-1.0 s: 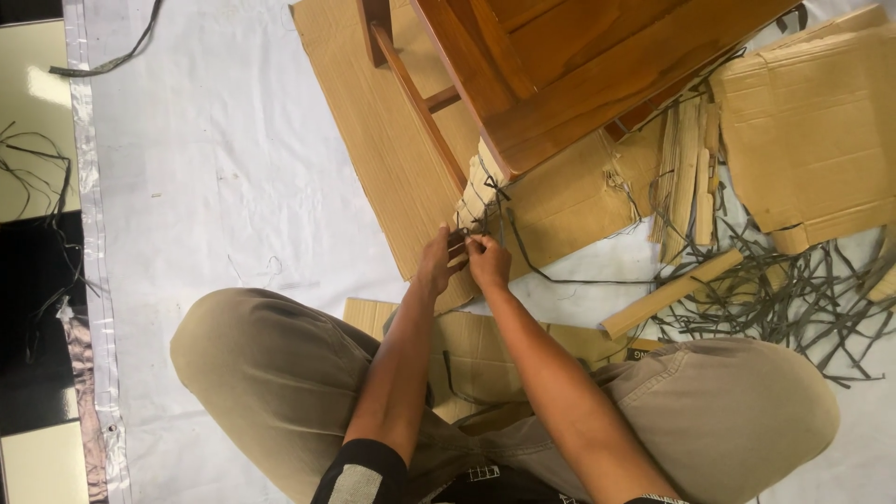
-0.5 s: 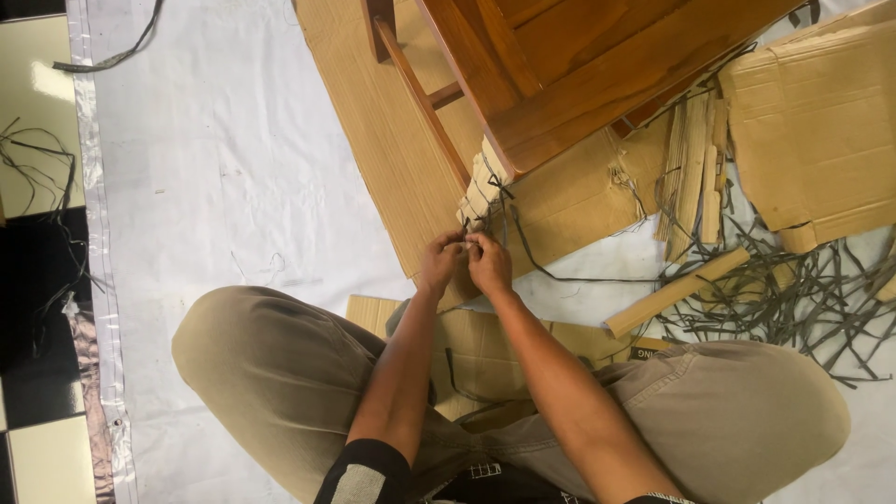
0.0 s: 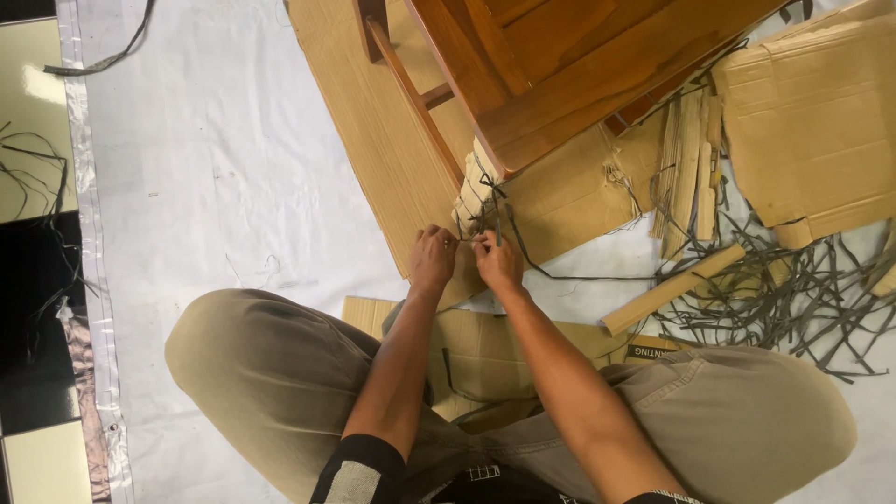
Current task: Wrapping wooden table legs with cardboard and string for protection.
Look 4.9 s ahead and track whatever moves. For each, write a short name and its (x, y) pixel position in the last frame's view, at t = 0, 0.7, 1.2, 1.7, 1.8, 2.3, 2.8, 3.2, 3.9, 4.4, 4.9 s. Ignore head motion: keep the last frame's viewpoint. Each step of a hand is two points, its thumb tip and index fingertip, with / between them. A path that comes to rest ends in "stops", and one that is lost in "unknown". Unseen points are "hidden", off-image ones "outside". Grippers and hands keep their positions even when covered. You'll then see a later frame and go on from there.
left hand: (454, 243)/(454, 244) (444, 225)/(440, 229) (466, 250)/(466, 248) (464, 255)/(465, 249) (463, 256)/(464, 249) (458, 247)/(455, 235) (457, 227)/(460, 232) (460, 229)/(460, 234) (460, 232)/(459, 236) (462, 230)/(458, 230) (456, 221)/(455, 227)

